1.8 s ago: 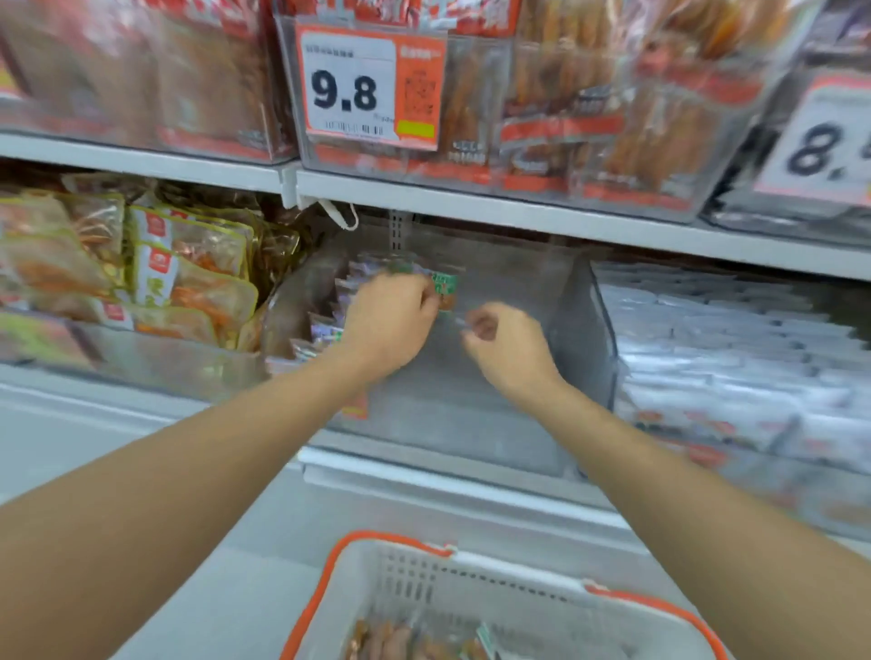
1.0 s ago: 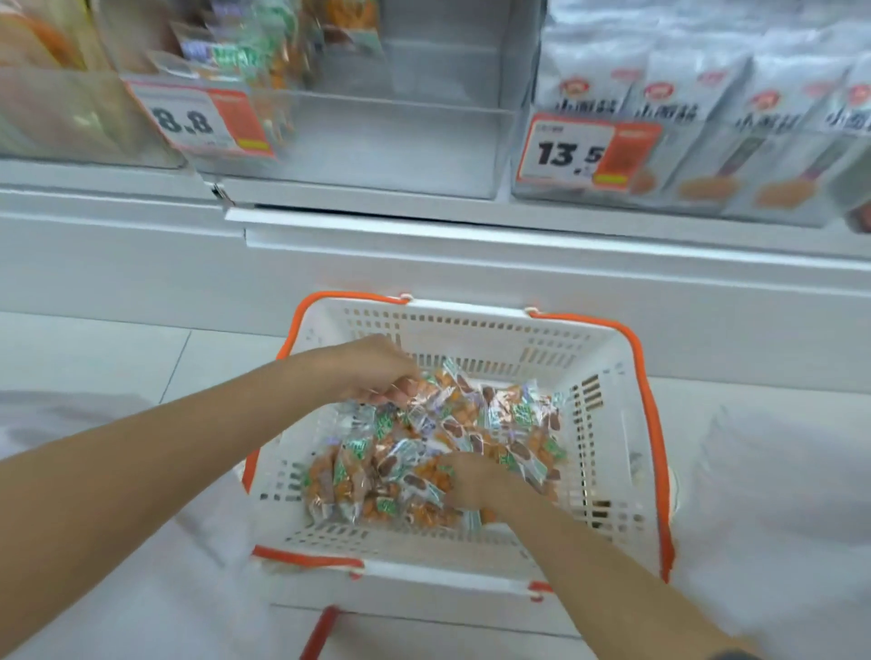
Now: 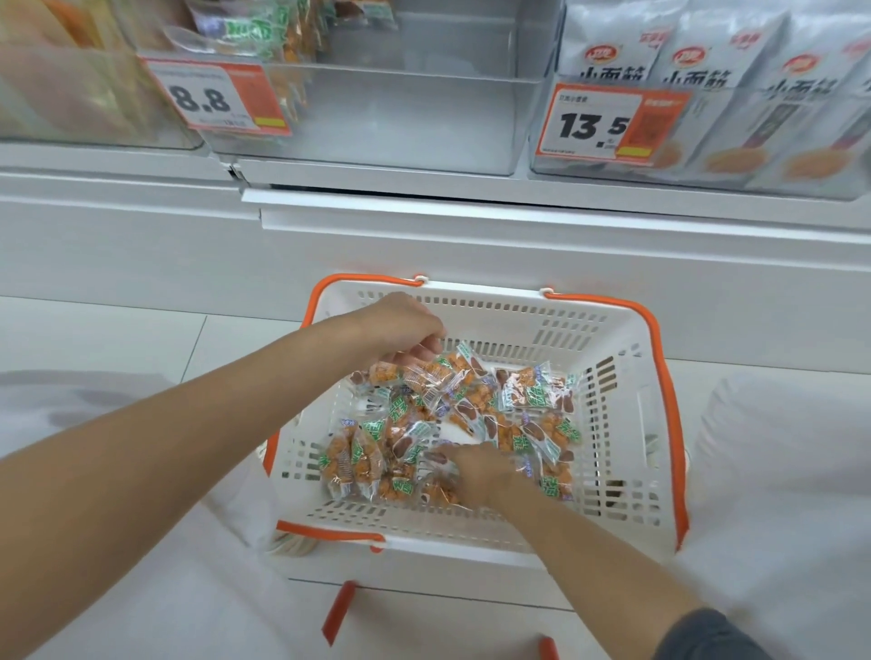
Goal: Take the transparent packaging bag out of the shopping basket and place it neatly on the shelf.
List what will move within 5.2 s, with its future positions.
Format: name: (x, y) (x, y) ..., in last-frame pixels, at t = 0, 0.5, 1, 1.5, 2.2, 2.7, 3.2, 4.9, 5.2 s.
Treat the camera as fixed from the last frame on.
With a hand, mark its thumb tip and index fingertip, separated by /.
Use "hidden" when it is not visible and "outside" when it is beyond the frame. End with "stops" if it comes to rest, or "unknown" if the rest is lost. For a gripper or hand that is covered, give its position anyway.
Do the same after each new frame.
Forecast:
clear snack packet with green label: (438, 471) (459, 298) (477, 272) (469, 251) outside outside outside outside outside
left hand: (440, 331)/(443, 339) (441, 257)/(437, 308) (473, 220)/(475, 257) (425, 182)/(440, 253) outside outside outside (447, 368)/(427, 372) (439, 360)/(422, 368)
right hand: (462, 478)/(438, 446) (468, 331)/(457, 269) (491, 226)/(462, 272) (503, 206)/(504, 270) outside (349, 7)/outside (338, 21)/outside unknown

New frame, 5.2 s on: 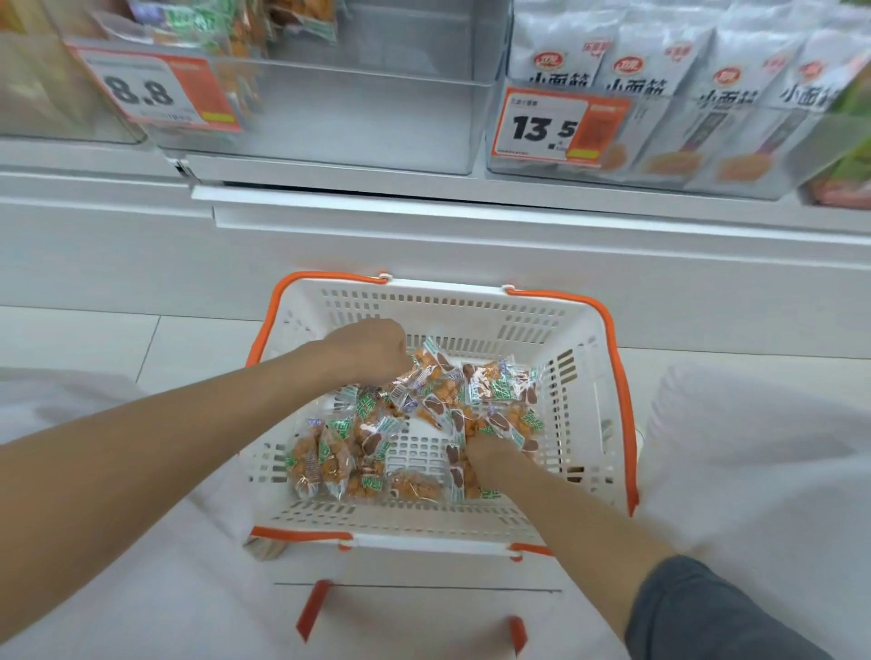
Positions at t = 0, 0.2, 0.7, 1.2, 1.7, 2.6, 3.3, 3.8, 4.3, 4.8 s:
clear snack packet with green label: hidden (393, 375) (451, 308) (460, 274) (425, 224) outside outside outside stops
left hand: (404, 357)/(387, 366) (402, 359)/(401, 358) (443, 340)/(421, 327) (460, 337)/(460, 247) (442, 245)/(434, 219) outside outside outside outside (396, 335)/(375, 343)
right hand: (471, 465)/(473, 463) (457, 442)/(458, 432) (454, 256)/(461, 276) (465, 202)/(511, 254) (433, 225)/(442, 247) outside/(332, 2) (283, 18)/outside (315, 24)/(333, 27) outside (453, 376)/(454, 369)

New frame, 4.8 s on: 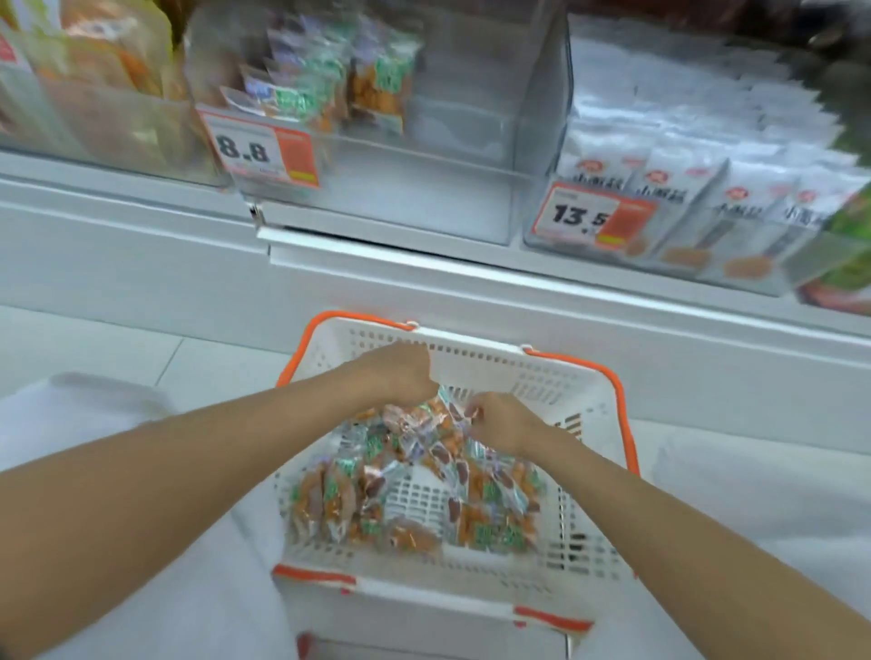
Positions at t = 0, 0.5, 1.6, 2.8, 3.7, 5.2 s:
clear snack packet with green label: (512, 484) (517, 483) (499, 330) (429, 46) (374, 92) (375, 101)
left hand: (426, 381)/(404, 386) (437, 409)/(430, 416) (482, 290)/(499, 316) outside/(394, 58) (331, 41)/(354, 33) (430, 436)/(416, 446)
right hand: (470, 427)/(470, 420) (520, 526)/(503, 477) (518, 286)/(477, 327) (419, 85)/(430, 84) (359, 111)/(385, 116) (488, 518)/(488, 486)

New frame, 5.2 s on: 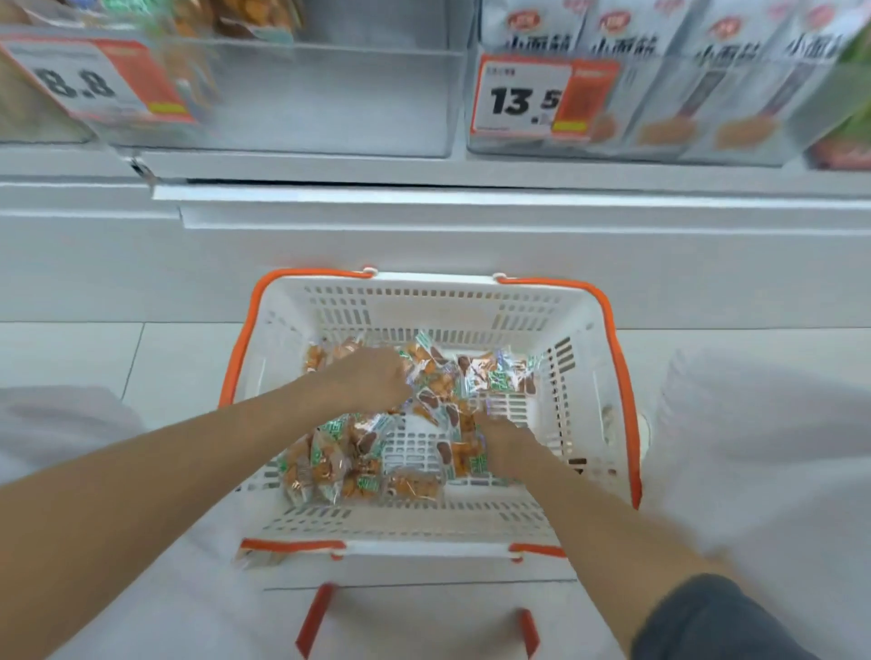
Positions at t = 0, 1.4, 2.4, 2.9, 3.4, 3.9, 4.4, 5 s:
clear snack packet with green label: (465, 459) (430, 240) (324, 14) (262, 11) (260, 12) (248, 5) stops
clear snack packet with green label: hidden (457, 430) (457, 430) (457, 430) (457, 430) (457, 430) (457, 430) (467, 414)
left hand: (402, 388)/(389, 402) (449, 245)/(434, 265) outside/(295, 7) outside outside outside (361, 241)/(369, 248) (385, 371)/(388, 372)
right hand: (484, 454)/(482, 422) (467, 171)/(452, 202) (337, 14)/(336, 4) (274, 17)/(287, 8) (248, 40)/outside (289, 23)/(300, 19) (407, 242)/(403, 224) (469, 441)/(451, 398)

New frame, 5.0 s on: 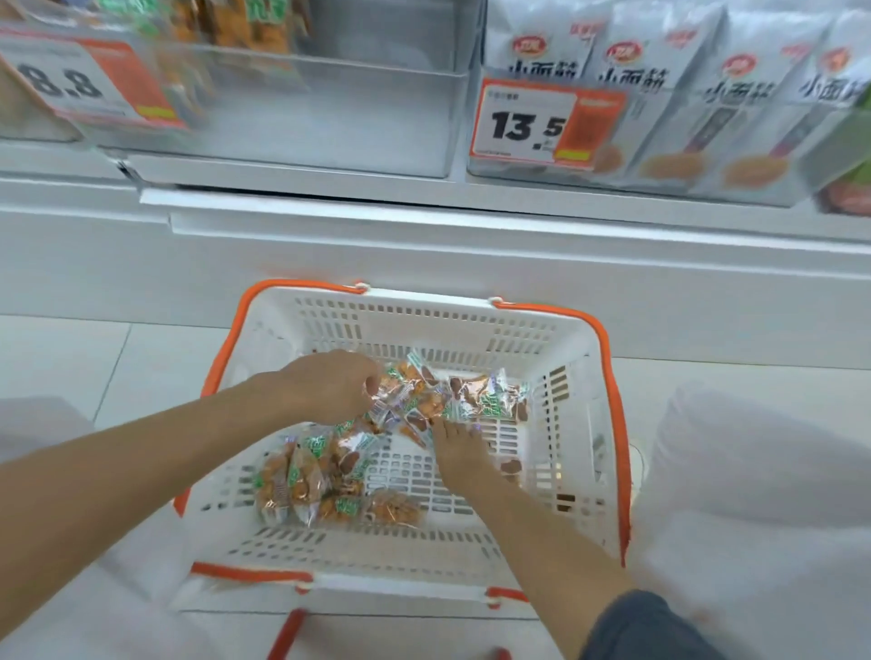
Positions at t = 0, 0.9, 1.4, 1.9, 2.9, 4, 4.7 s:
clear snack packet with green label: (456, 438) (368, 300) (313, 277) outside (239, 21) (245, 35) (245, 35)
clear snack packet with green label: (472, 396) (472, 396) (472, 396) (472, 396) (472, 396) (472, 396) (475, 420)
left hand: (370, 392)/(374, 393) (378, 249)/(378, 285) (362, 206)/(302, 251) outside (221, 2)/outside (356, 361)/(351, 368) (368, 387)/(369, 397)
right hand: (457, 466)/(440, 419) (416, 316)/(413, 305) (356, 292)/(360, 275) (306, 62)/(305, 21) (264, 83)/(303, 52) (434, 390)/(442, 384) (482, 437)/(473, 421)

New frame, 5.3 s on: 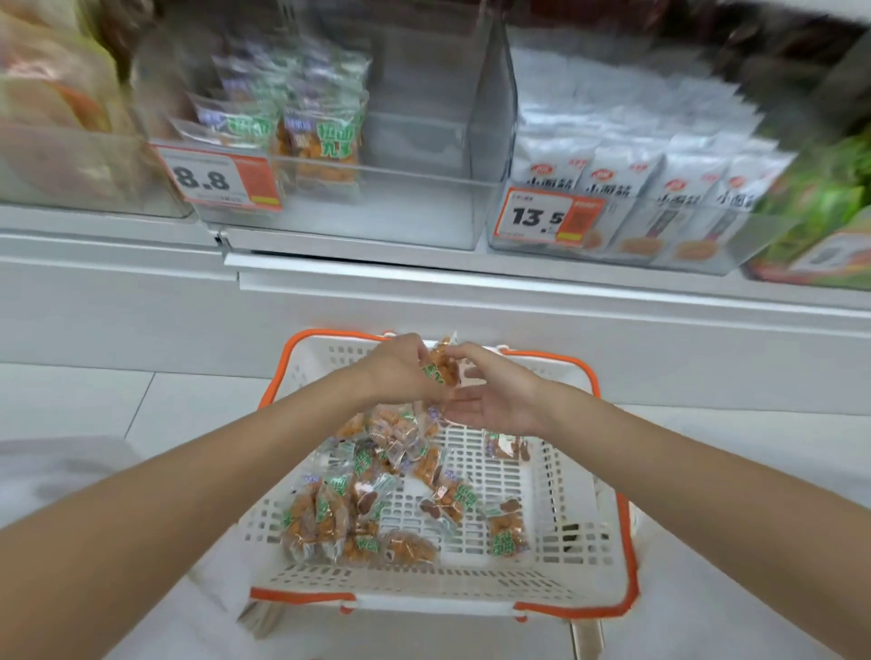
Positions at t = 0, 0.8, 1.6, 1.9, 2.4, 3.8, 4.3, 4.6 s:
clear snack packet with green label: (442, 366) (415, 310) (324, 125) (325, 153) stops
clear snack packet with green label: hidden (392, 426) (392, 426) (392, 426) (392, 426) (381, 438) (383, 433) (401, 382)
left hand: (455, 395)/(431, 358) (417, 305)/(378, 298) (316, 111)/(306, 84) (306, 135)/(302, 124) (287, 108)/(280, 79) (366, 413)/(358, 415) (360, 402)/(353, 409) (395, 360)/(380, 380)
right hand: (441, 354)/(443, 374) (420, 352)/(416, 344) (344, 158)/(362, 165) (322, 183)/(354, 189) (380, 160)/(382, 164) (384, 474)/(394, 432) (372, 471)/(390, 464) (394, 393)/(399, 395)

